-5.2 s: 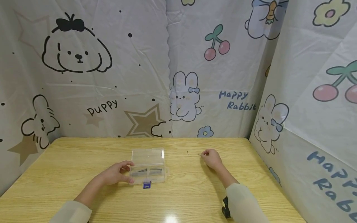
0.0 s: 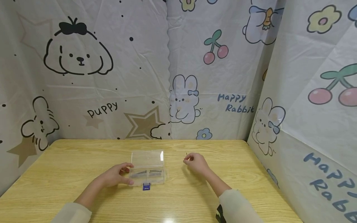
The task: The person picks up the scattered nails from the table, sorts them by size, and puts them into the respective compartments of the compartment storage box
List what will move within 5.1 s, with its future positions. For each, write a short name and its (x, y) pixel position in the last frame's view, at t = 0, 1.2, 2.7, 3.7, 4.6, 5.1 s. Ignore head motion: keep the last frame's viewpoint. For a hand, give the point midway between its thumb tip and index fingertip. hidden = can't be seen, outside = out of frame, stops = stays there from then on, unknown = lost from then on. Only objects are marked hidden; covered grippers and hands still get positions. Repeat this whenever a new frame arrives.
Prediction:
small thin metal nail: (187, 154) (187, 154) (187, 155) (187, 162) (176, 166) (168, 168)
right hand: (183, 160) (187, 154) (188, 156) (187, 160) (177, 165) (170, 168)

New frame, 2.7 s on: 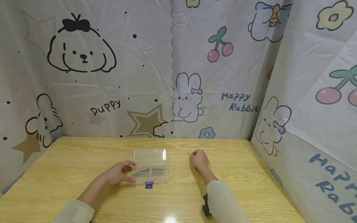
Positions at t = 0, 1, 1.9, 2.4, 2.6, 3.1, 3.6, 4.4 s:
small thin metal nail: (190, 154) (190, 161) (178, 165) (171, 167) (168, 169) (162, 171) (157, 173) hidden
right hand: (191, 155) (190, 159) (179, 163) (172, 166) (170, 168) (164, 171) (158, 174) (158, 174)

